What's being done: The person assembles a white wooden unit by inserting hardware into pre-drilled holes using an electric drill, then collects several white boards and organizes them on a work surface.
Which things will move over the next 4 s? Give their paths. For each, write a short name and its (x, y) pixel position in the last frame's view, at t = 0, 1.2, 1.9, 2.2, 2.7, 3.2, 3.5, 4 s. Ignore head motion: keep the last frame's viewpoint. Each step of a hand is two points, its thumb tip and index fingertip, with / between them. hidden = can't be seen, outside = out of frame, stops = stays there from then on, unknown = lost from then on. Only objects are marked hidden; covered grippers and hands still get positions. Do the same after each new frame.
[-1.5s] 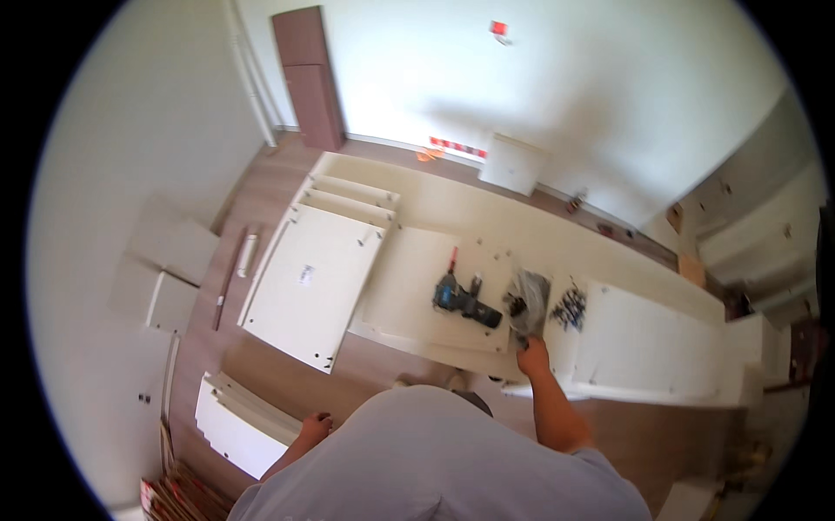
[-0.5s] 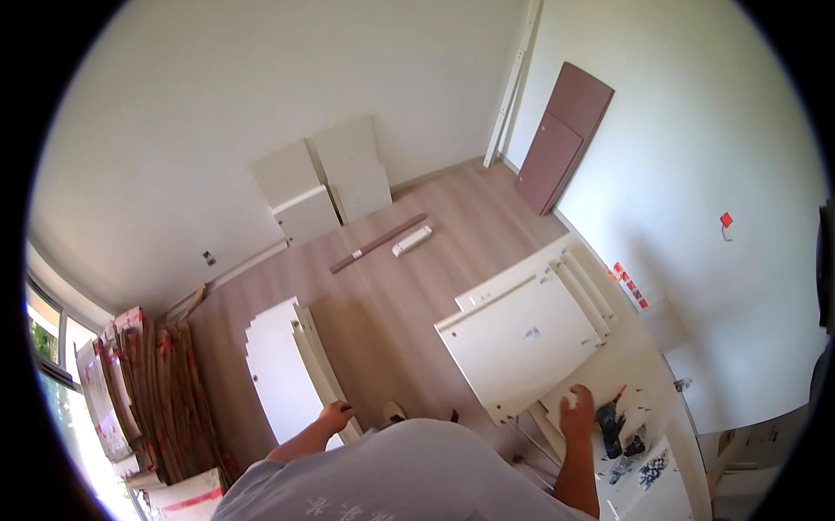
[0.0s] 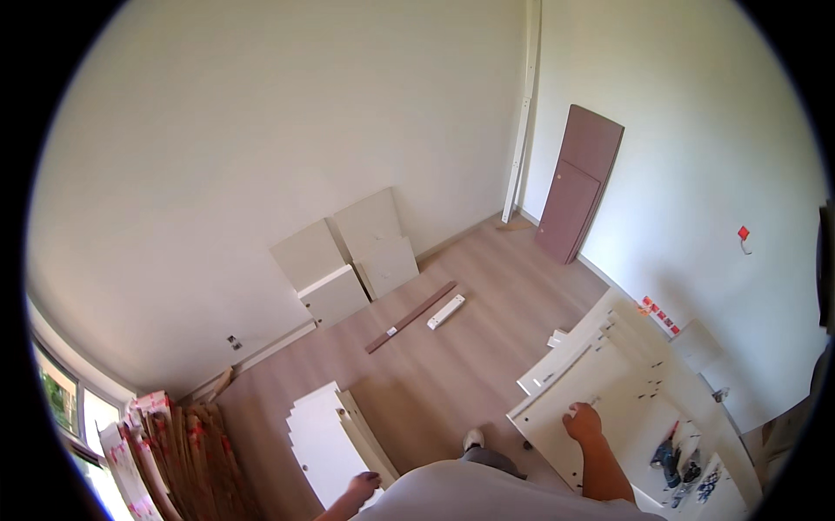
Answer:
long white drilled board: (514, 172) (514, 172) (514, 172) (514, 172) (514, 172) (514, 166) (513, 162) (481, 162)
left hand: (379, 479)/(377, 477) (417, 256)/(421, 259) (483, 235)/(486, 238) (501, 232)/(500, 234) (519, 156)/(517, 156) (523, 113)/(526, 104) (521, 110)/(522, 103) (501, 121)/(488, 108)
right hand: (564, 417)/(572, 410) (488, 324)/(495, 326) (538, 308)/(540, 317) (537, 318)/(538, 326) (549, 267)/(551, 275) (538, 265)/(540, 273) (535, 275)/(535, 283) (531, 262)/(534, 270)

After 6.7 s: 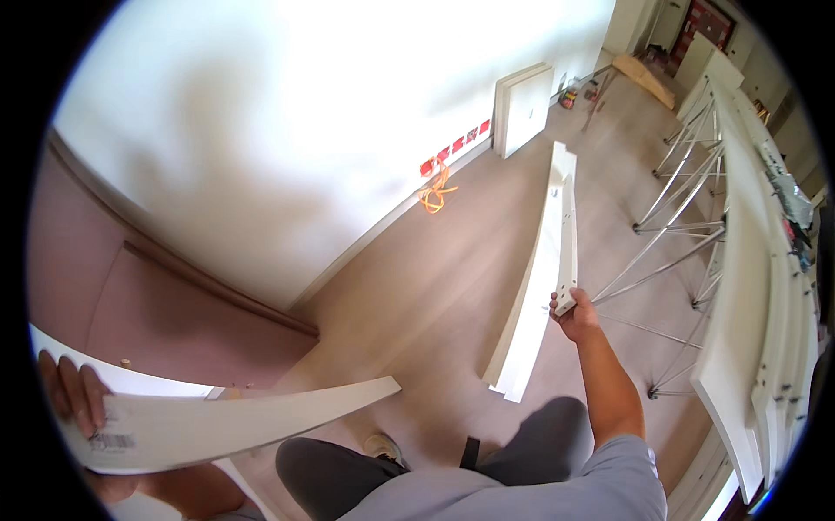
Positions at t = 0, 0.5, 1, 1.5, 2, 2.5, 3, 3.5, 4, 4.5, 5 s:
long white drilled board: (209, 425) (146, 455) (153, 477) (142, 473) (139, 471) (171, 453) (201, 454) (211, 453) (215, 437) (204, 450) (196, 439)
short white drilled board: (568, 241) (530, 268) (409, 321) (309, 238) (295, 201) (303, 207) stops
long white drilled board: hidden hidden hidden hidden hidden hidden (544, 260) (542, 263) (563, 269) (582, 196) (588, 157)
right hand: (571, 290)/(562, 286) (576, 366)/(570, 345) (533, 306)/(524, 307) (273, 141)/(324, 144) (248, 108)/(273, 98) (408, 243)/(411, 225) (538, 376)/(548, 379) (494, 360)/(531, 346) (538, 360)/(540, 357) (558, 335)/(558, 328) (537, 283)/(536, 266)

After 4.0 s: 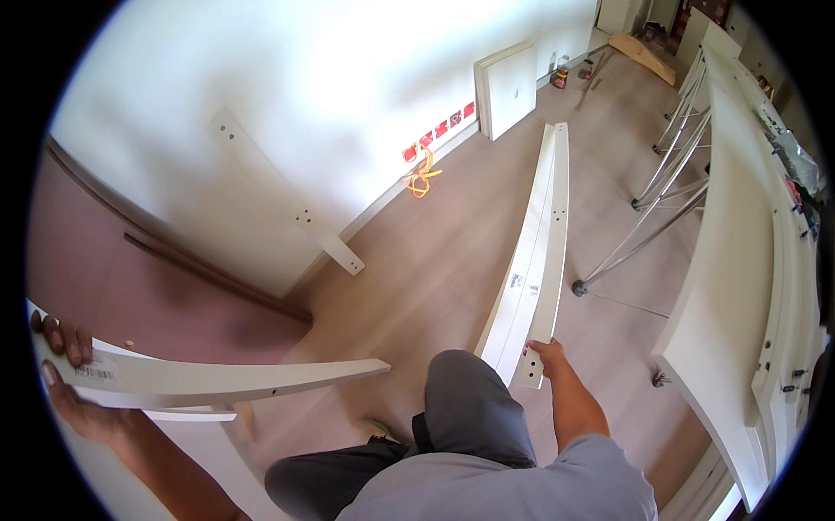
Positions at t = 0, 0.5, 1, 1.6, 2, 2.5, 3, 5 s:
long white drilled board: (183, 384) (159, 391) (155, 383) (97, 357) (147, 395) (98, 365) (93, 326) hidden
long white drilled board: (556, 247) (567, 170) (562, 126) (441, 111) (392, 154) (304, 143) (164, 249) hidden
right hand: (529, 343)/(532, 339) (542, 314)/(543, 307) (498, 253)/(498, 236) (385, 257)/(383, 236) (362, 292)/(352, 270) (330, 322)/(327, 304) (318, 384)/(291, 328) (494, 353)/(525, 335)

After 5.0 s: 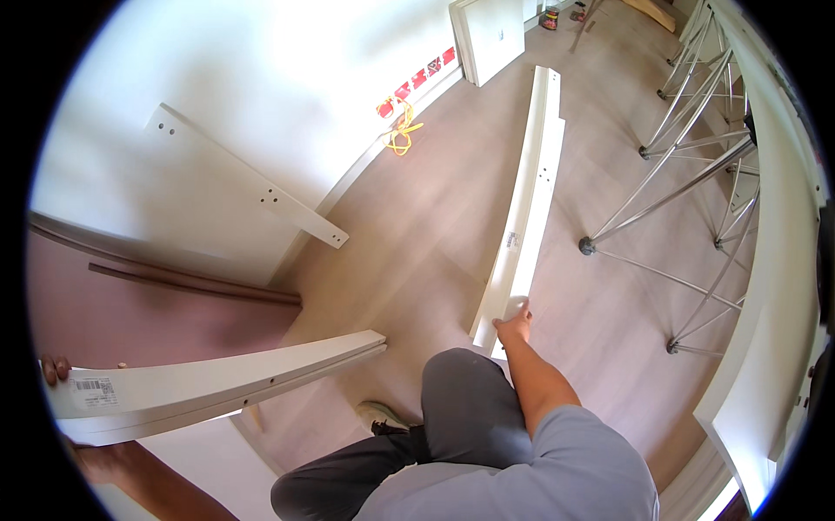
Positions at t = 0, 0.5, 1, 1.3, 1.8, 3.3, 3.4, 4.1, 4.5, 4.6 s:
long white drilled board: hidden (168, 390) (148, 389) (125, 405) (100, 435) (171, 421) stops
long white drilled board: hidden (178, 417) (155, 414) (133, 421) (95, 422) (166, 407) (172, 406) stops
long white drilled board: (538, 208) (567, 188) (560, 74) (543, 51) (361, 135) (165, 383) (171, 383) stops
long white drilled board: hidden hidden hidden hidden hidden (532, 210) (533, 211) (547, 211) (561, 191) (566, 177)
right hand: (494, 322)/(527, 300) (523, 325)/(547, 315) (493, 230)/(514, 207) (454, 222)/(475, 201) (321, 250)/(321, 196) (502, 280)/(517, 279) (508, 284)/(526, 285) (520, 309)/(522, 306) (527, 304)/(531, 304) (527, 298)/(531, 298)

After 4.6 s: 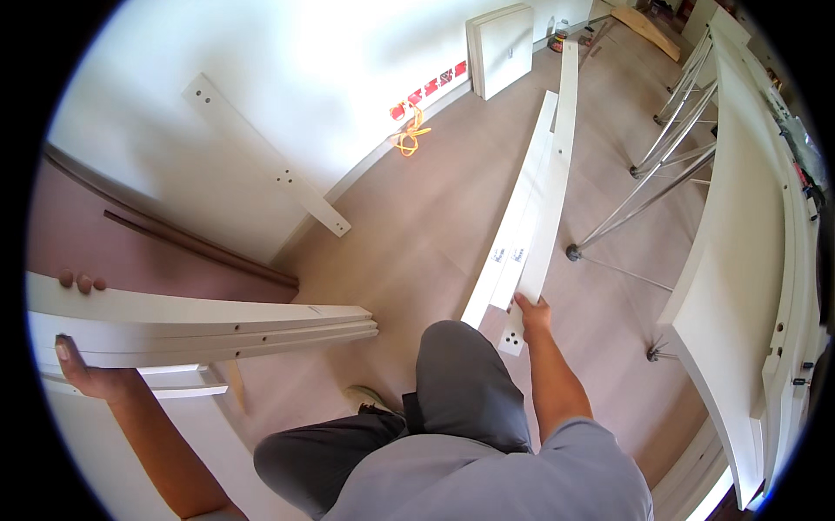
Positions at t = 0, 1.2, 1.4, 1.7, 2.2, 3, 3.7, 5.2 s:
long white drilled board: (176, 358) (116, 368) (109, 357) (105, 335) (96, 331) (77, 380) (100, 387) (165, 364)
long white drilled board: (176, 344) (114, 353) (110, 343) (102, 318) (92, 314) (71, 356) (97, 374) (165, 350)
long white drilled board: (180, 318) (111, 335) (109, 327) (99, 299) (90, 294) (66, 331) (92, 353) (172, 322)
long white drilled board: (558, 182) (415, 90) (281, 96) (188, 125) (158, 155) (158, 182) (181, 205) (181, 205)
long white drilled board: hidden hidden hidden hidden hidden hidden (132, 309) (537, 209)
left hand: (69, 346)/(64, 280) (73, 346)/(76, 276) (76, 335)/(79, 277) (101, 324)/(85, 294) (109, 335)/(89, 299) (84, 375)/(81, 316) (79, 386)/(72, 320) (65, 355)/(61, 290)
right hand: (516, 295)/(520, 296) (359, 179)/(374, 128) (289, 182)/(292, 153) (241, 187)/(246, 155) (216, 215)/(218, 209) (196, 199)/(199, 191) (548, 287)/(547, 286) (502, 305)/(494, 304)

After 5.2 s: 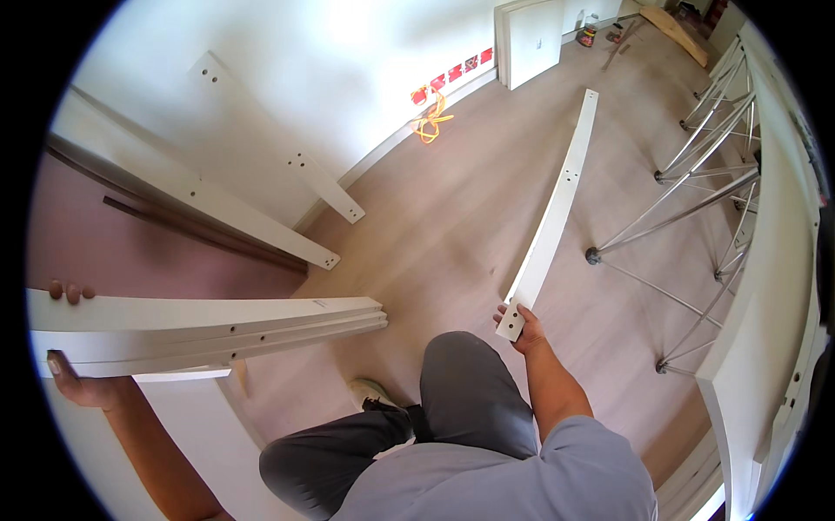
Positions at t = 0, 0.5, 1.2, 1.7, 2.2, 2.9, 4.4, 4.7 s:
long white drilled board: (163, 365) (167, 355) (127, 362) (79, 343) (83, 313) (159, 230) (111, 288) (107, 328)
long white drilled board: (163, 350) (166, 341) (125, 346) (75, 325) (81, 291) (170, 207) (115, 272) (108, 305)
long white drilled board: (170, 320) (167, 314) (121, 324) (72, 306) (80, 267) (182, 185) (119, 257) (109, 287)
long white drilled board: (558, 208) (603, 167) (455, 119) (304, 91) (200, 170) (200, 166) (124, 237) (110, 268)
short white drilled board: hidden (556, 214) (556, 214) (556, 214) (556, 214) (556, 214) (555, 253) (507, 271)
left hand: (61, 360)/(56, 291) (56, 344)/(56, 271) (61, 334)/(69, 249) (77, 362)/(74, 275) (86, 322)/(79, 257) (169, 269)/(173, 223) (122, 264)/(151, 205) (154, 341)/(140, 265)
right hand: (515, 306)/(507, 304) (513, 322)/(515, 317) (398, 209)/(399, 191) (304, 241)/(307, 226) (282, 296)/(278, 259) (294, 300)/(283, 262) (527, 349)/(529, 334) (520, 382)/(517, 370)

